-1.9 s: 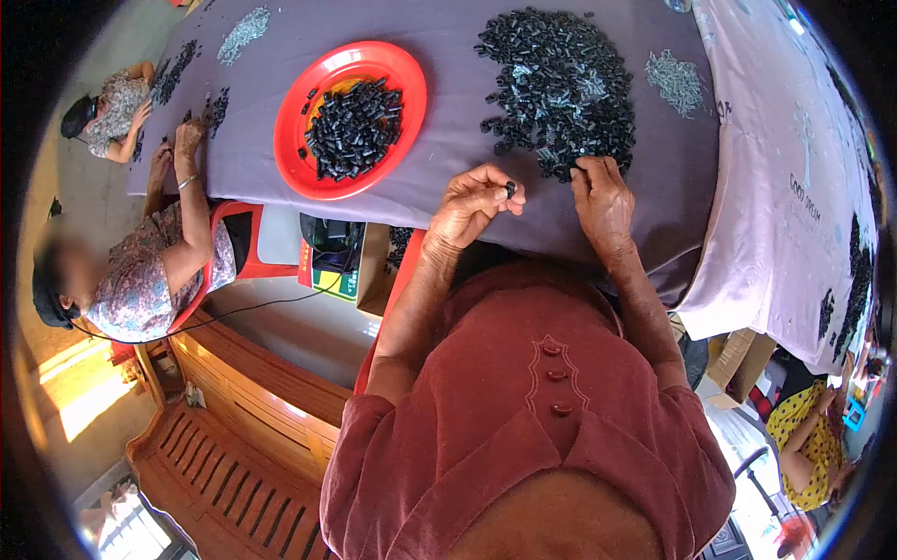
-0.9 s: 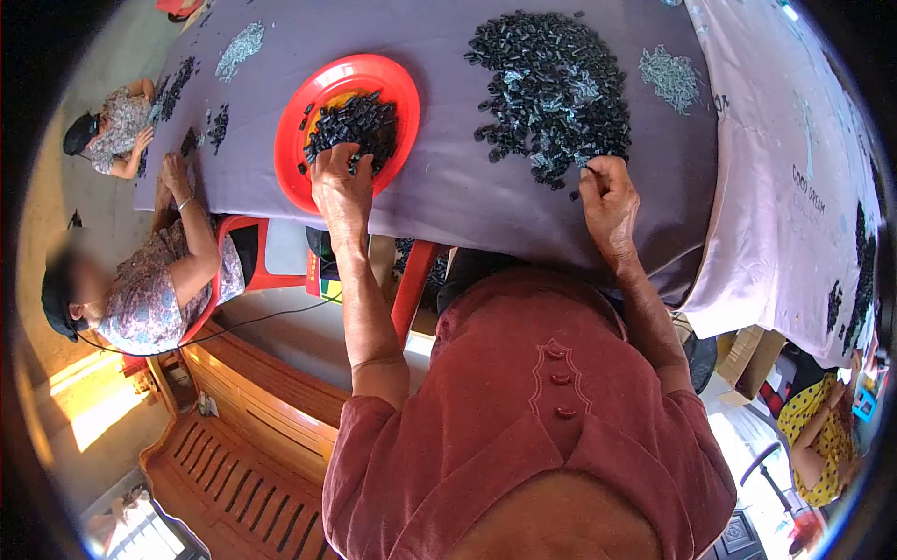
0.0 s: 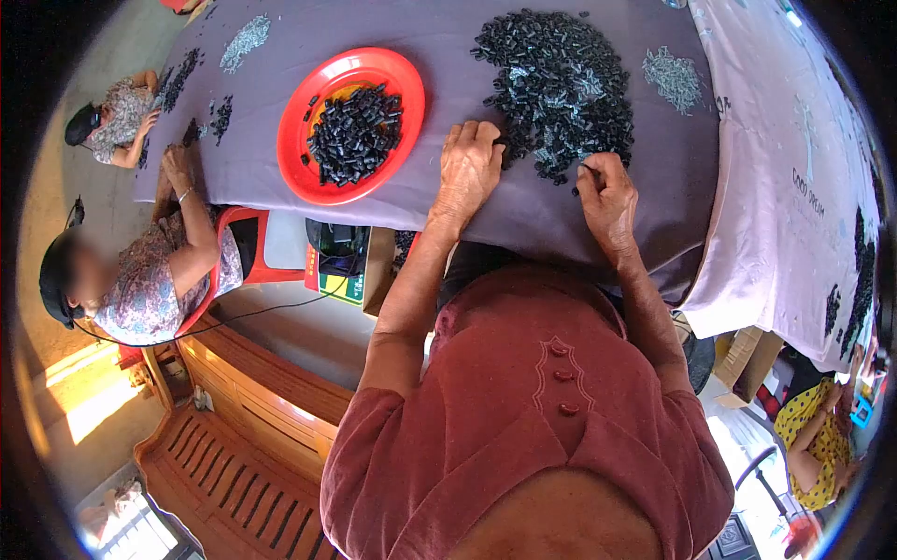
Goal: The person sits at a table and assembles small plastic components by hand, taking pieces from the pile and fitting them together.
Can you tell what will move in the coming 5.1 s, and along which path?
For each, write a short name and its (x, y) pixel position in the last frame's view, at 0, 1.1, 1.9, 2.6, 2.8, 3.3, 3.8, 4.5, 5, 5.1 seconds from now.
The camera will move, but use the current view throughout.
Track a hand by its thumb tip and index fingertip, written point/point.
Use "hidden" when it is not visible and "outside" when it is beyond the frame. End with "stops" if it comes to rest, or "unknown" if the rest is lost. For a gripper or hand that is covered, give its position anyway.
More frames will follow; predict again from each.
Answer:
black plastic housing: hidden (507, 173) (507, 179) (508, 184) (512, 185) (518, 178) (551, 192) (559, 198) stops
small black plastic insert: (575, 192) (575, 192) (575, 192) (575, 192) (575, 192) (595, 190) (586, 188) (569, 191) stops
left hand: (507, 153)/(504, 144) (516, 191)/(518, 177) (516, 195)/(513, 183) (519, 200)/(517, 192) (519, 201)/(519, 194) (529, 194)/(528, 185) (562, 206)/(561, 197) (566, 213)/(568, 205) stops

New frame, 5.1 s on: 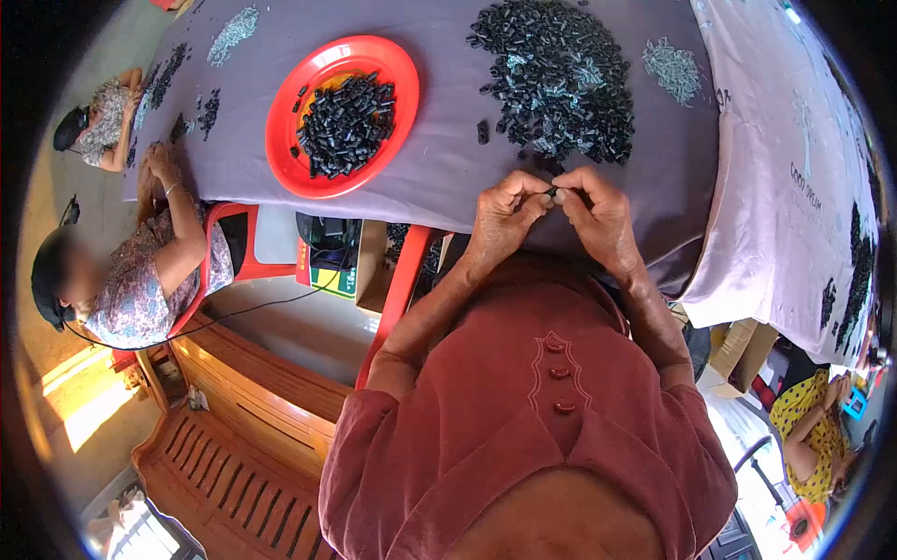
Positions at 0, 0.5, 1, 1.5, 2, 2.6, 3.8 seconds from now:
left hand: (560, 208)/(559, 202) (556, 202)/(559, 198) (560, 197)/(560, 197) (560, 197)/(560, 197) (556, 190)/(560, 191) (568, 212)/(564, 210) (560, 212)/(564, 196)
right hand: (574, 199)/(575, 192) (571, 197)/(572, 188) (562, 209)/(571, 188) (559, 208)/(570, 191) (578, 201)/(580, 183) (580, 210)/(580, 200) (574, 204)/(561, 212)

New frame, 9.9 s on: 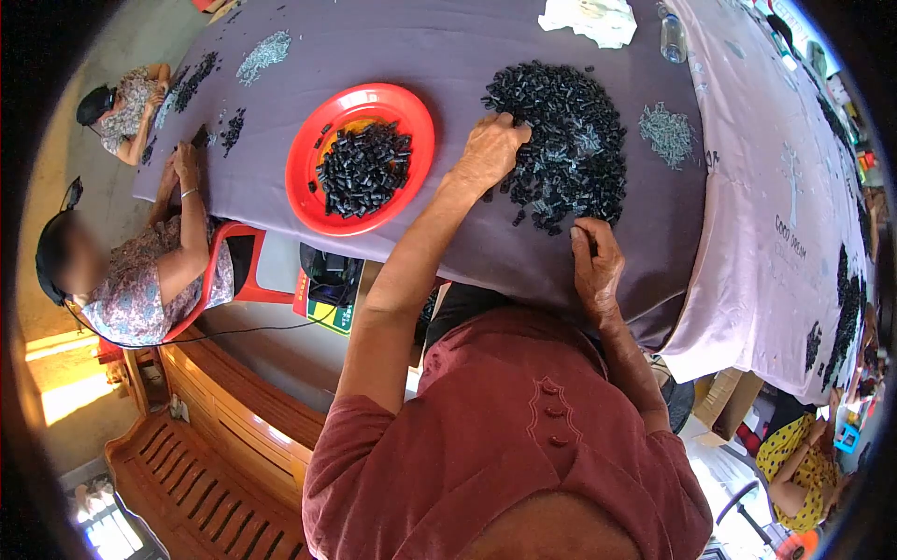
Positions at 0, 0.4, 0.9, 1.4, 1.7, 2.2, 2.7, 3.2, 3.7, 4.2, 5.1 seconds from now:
black plastic housing: (488, 195) (488, 195) (488, 195) (488, 195) (488, 195) (488, 195) (485, 191) (502, 211) (539, 250) (531, 255) (539, 292)
small black plastic insert: hidden hidden (564, 230) (577, 246) stops
tiny metal spring: hidden (517, 140) (548, 230) (560, 298) (575, 297) hidden hidden hidden (554, 251) (546, 256) hidden
left hand: (519, 151)/(533, 145) (527, 152)/(528, 146) (552, 242)/(555, 227) (566, 308)/(565, 294) (566, 297)/(568, 285) (572, 265)/(573, 255) (495, 206)/(485, 198) (501, 219)/(508, 210) (536, 260)/(545, 251) (542, 272)/(545, 261) (546, 316)/(548, 305)
right hand: (587, 244)/(590, 234) (584, 247)/(585, 238) (583, 254)/(579, 241) (575, 314)/(574, 308) (586, 317)/(587, 313) (599, 303)/(597, 300) (593, 303)/(593, 297) (590, 289)/(588, 285) (573, 263)/(574, 255) (564, 271)/(563, 259) (559, 306)/(557, 296)

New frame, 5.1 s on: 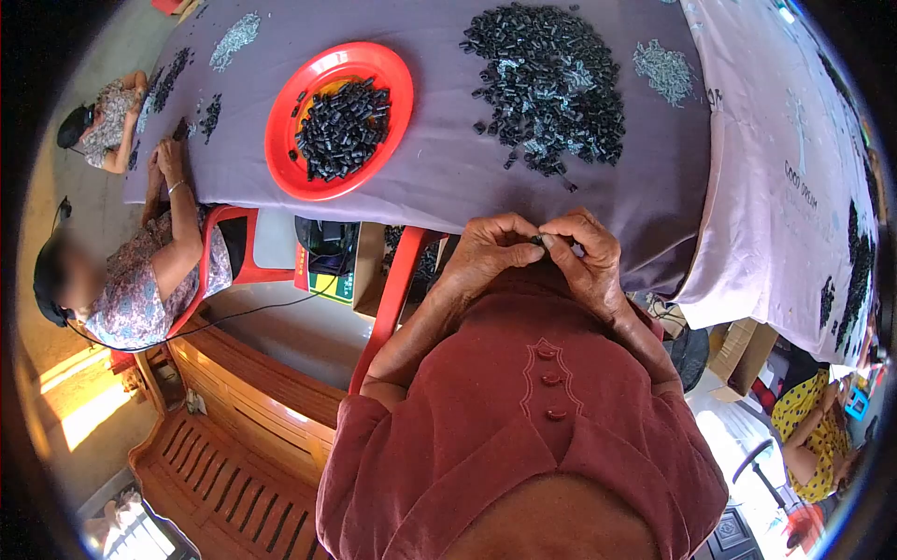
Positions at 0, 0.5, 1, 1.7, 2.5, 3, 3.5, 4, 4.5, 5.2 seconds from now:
small black plastic insert: (572, 188) (572, 188) (572, 188) (572, 188) (572, 188) (572, 193) (573, 201) (562, 224) (558, 223) (548, 235)
left hand: (551, 265)/(551, 254) (549, 271)/(554, 264) (549, 261)/(553, 253) (556, 247)/(554, 237) (560, 262)/(562, 258) (558, 254)/(562, 249) (552, 247)/(554, 241) (550, 250)/(551, 239) stops
right hand: (563, 255)/(560, 245) (567, 267)/(565, 257) (573, 260)/(572, 250) (576, 248)/(573, 238) (575, 272)/(569, 252) (594, 205)/(590, 193) (595, 206)/(589, 201) (589, 228)/(575, 218) (581, 233)/(573, 222) (575, 243)/(567, 231)

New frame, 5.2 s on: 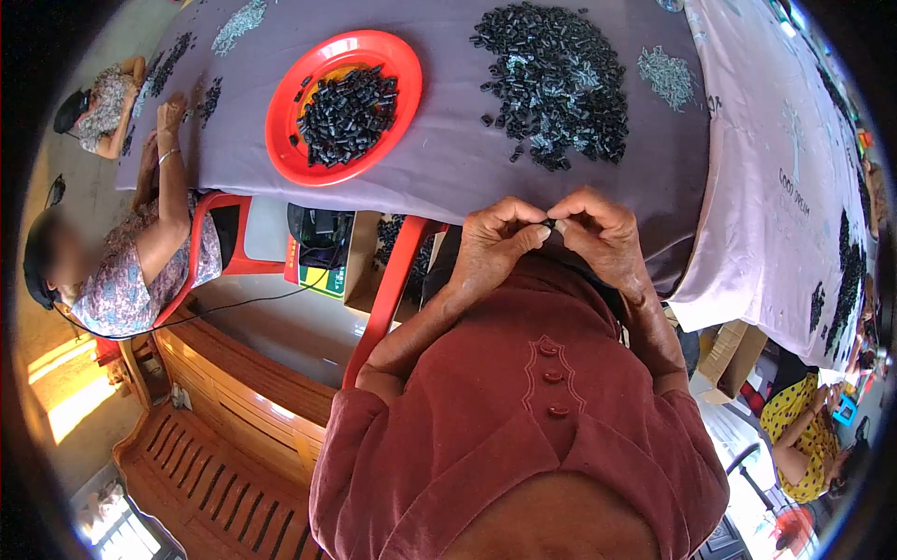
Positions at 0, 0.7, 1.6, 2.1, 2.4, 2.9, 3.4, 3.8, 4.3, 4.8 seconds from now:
black plastic housing: (547, 224) (542, 208) (542, 209) (542, 209) (544, 208) (545, 212) (534, 201) (527, 195) (518, 187) (509, 178)
left hand: (555, 247)/(555, 239) (547, 228)/(545, 226) (547, 225)/(547, 225) (549, 218)/(552, 218) (551, 220)/(553, 217) (550, 224)/(554, 226) (537, 212)/(539, 217) (547, 211)/(546, 213) (551, 213)/(551, 212) (513, 186)/(515, 184)
right hand: (575, 236)/(567, 224) (565, 226)/(567, 214) (550, 230)/(557, 219) (565, 217)/(564, 218) (566, 214)/(565, 214) (566, 218)/(567, 216) (554, 210)/(562, 205) (553, 225)/(561, 207) (553, 229)/(560, 218) (590, 195)/(592, 182)

